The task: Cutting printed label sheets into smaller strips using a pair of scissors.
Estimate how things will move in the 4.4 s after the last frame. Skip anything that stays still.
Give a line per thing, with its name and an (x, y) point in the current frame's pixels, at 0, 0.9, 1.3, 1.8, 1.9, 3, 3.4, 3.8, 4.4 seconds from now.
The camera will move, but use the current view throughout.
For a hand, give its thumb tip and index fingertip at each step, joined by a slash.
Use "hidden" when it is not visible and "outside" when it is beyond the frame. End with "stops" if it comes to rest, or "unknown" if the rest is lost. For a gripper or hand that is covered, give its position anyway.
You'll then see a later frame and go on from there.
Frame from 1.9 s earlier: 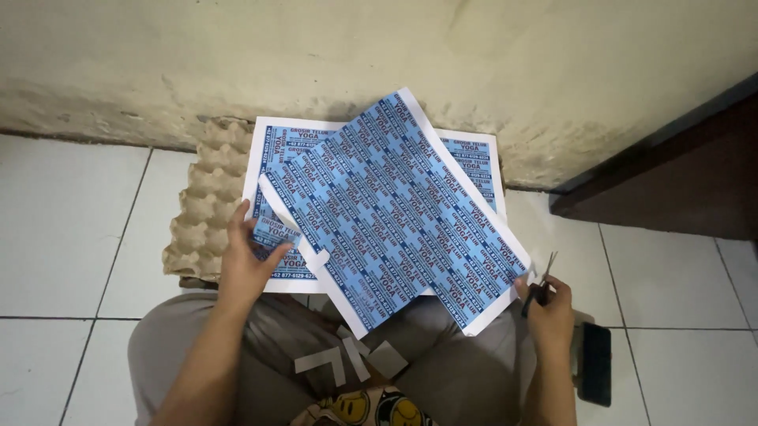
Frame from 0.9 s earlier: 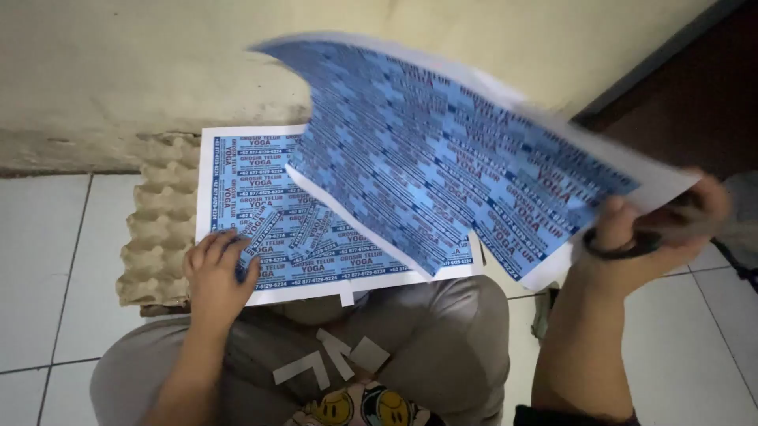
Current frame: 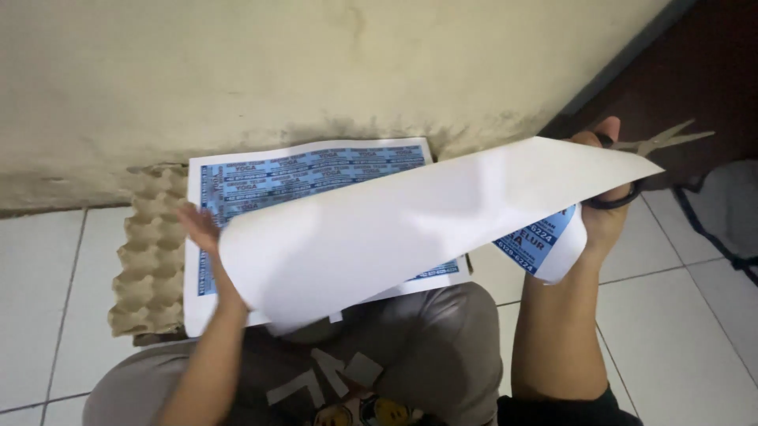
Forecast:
black-handled scissors: (634, 154) (451, 232) (434, 256) (432, 255) (432, 260) (450, 238) (419, 233) (436, 233) (441, 232)
blue label sheet with notched corner: (415, 225) (250, 303) (252, 318) (243, 317) (243, 315) (258, 287) (258, 286) (269, 293) (310, 292)
left hand: (235, 219)/(199, 192) (129, 324)/(109, 323) (125, 350)/(120, 348) (117, 343)/(117, 336) (118, 343)/(119, 334) (120, 348)/(126, 364) (122, 346)/(128, 366) (164, 356)/(141, 349) (260, 311)/(230, 270)
right hand: (608, 153)/(615, 128) (430, 233)/(435, 215) (405, 277)/(426, 228) (400, 273)/(431, 224) (403, 269)/(430, 228) (426, 235)/(438, 218) (391, 234)/(409, 212) (410, 232)/(430, 211) (413, 231)/(432, 208)

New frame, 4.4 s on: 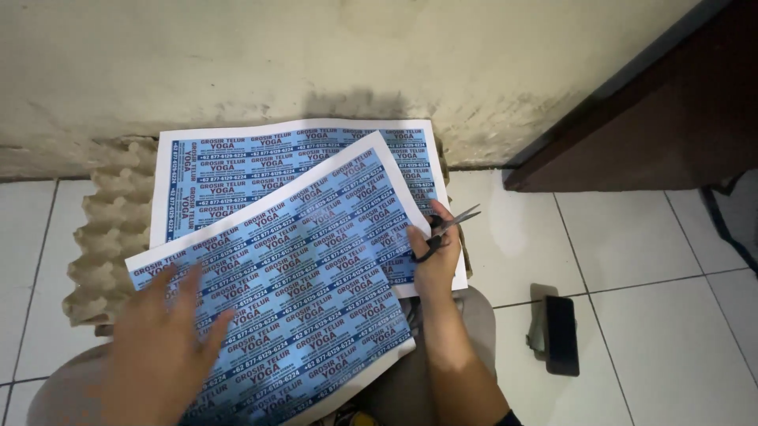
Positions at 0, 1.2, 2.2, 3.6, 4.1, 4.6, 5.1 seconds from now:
black-handled scissors: (442, 231) (448, 236) (433, 249) (452, 297) (430, 314) (424, 308) (418, 301)
blue label sheet with notched corner: (290, 290) (297, 283) (307, 275) (300, 267) stops
left hand: (229, 313)/(197, 264) (329, 189)/(321, 184) (337, 178)/(328, 168) (271, 206)/(268, 190) (272, 208)/(268, 191) (274, 211)/(269, 193) (273, 215)/(271, 197)
right hand: (410, 228)/(434, 203) (414, 225)/(444, 212) (387, 238)/(418, 219) (425, 301)/(447, 273) (401, 331)/(416, 291) (393, 322)/(407, 284) (387, 314)/(401, 278)

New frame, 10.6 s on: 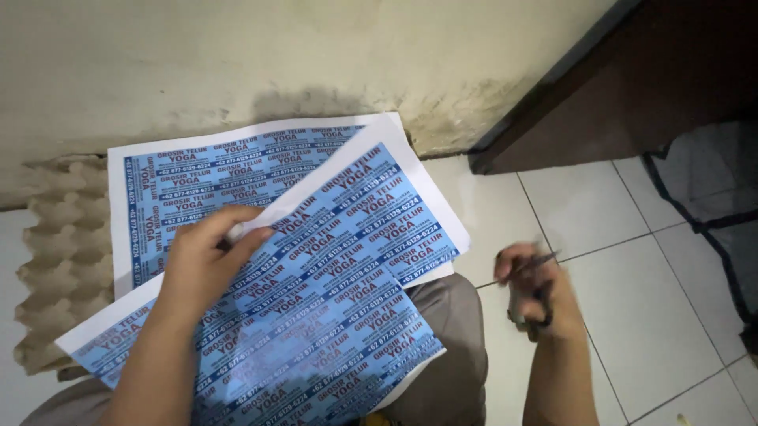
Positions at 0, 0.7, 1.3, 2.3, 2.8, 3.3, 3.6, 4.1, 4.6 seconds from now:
black-handled scissors: (533, 278) (539, 186) (564, 198) (455, 285) (467, 275) (471, 273) (492, 274) (476, 355) (456, 358)
blue label sheet with notched corner: (302, 296) (329, 318) (360, 312) (242, 236) (289, 218) (295, 224) (291, 224) stops
left hand: (264, 239)/(262, 216) (224, 318)/(152, 269) (223, 375)/(221, 332) (74, 271)/(108, 234) (176, 269)/(119, 267) (393, 320)/(387, 311) (400, 320)/(382, 330) (406, 328)/(409, 317) (408, 332)/(401, 320)
right hand: (508, 314)/(511, 266) (483, 202)/(505, 160) (545, 183)/(544, 182) (431, 274)/(426, 251) (447, 263)/(441, 246) (452, 267)/(446, 246) (469, 288)/(489, 266) (484, 382)/(468, 348) (461, 382)/(448, 353)

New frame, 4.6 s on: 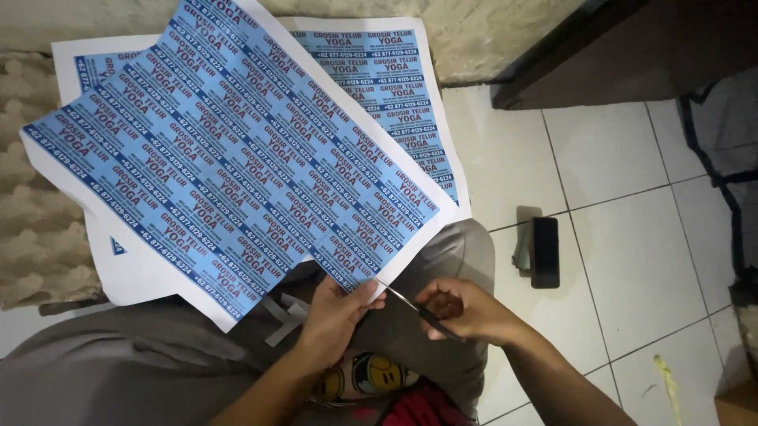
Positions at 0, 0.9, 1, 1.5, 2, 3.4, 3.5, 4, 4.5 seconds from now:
black-handled scissors: (424, 312) (421, 311) (421, 310) (422, 310) (421, 312) (405, 304) (406, 306) (402, 304) (400, 302)
left hand: (374, 283)/(370, 270) (377, 282)/(370, 272) (376, 282)/(370, 273) (377, 283)/(371, 273) (374, 281)/(368, 271) (362, 279)/(352, 255) stops
right hand: (425, 338)/(418, 306) (423, 335)/(412, 300) (423, 336)/(412, 300) (422, 335)/(412, 301) (419, 330)/(415, 306) (404, 324)/(403, 300) (403, 323)/(401, 299) (400, 319)/(400, 299) (397, 315)/(396, 295)

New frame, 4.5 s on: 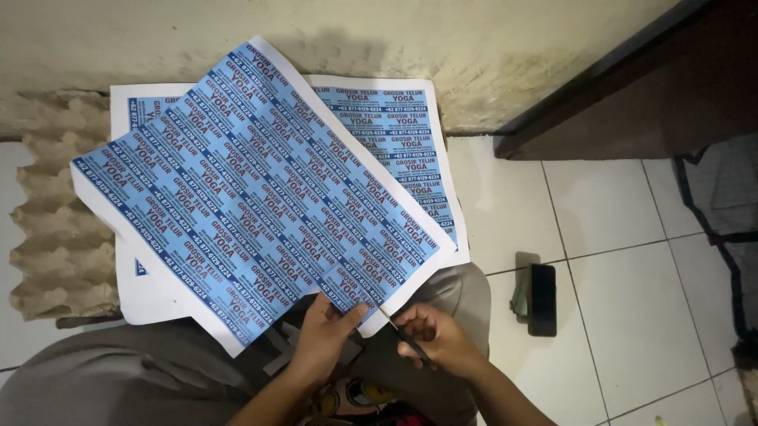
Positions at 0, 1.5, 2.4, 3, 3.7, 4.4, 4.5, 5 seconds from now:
black-handled scissors: (402, 334) (398, 336) (386, 326) (385, 328) (381, 322) stops
left hand: (363, 305)/(357, 284) (353, 298)/(338, 272) (341, 294)/(331, 271) (343, 294)/(333, 270) stops
right hand: (398, 347)/(398, 327) (393, 349)/(394, 330) (389, 346)/(389, 323) (382, 343)/(393, 327) (377, 339)/(373, 310) (375, 335)/(373, 300) (375, 334)/(373, 300) (372, 333)/(371, 309)

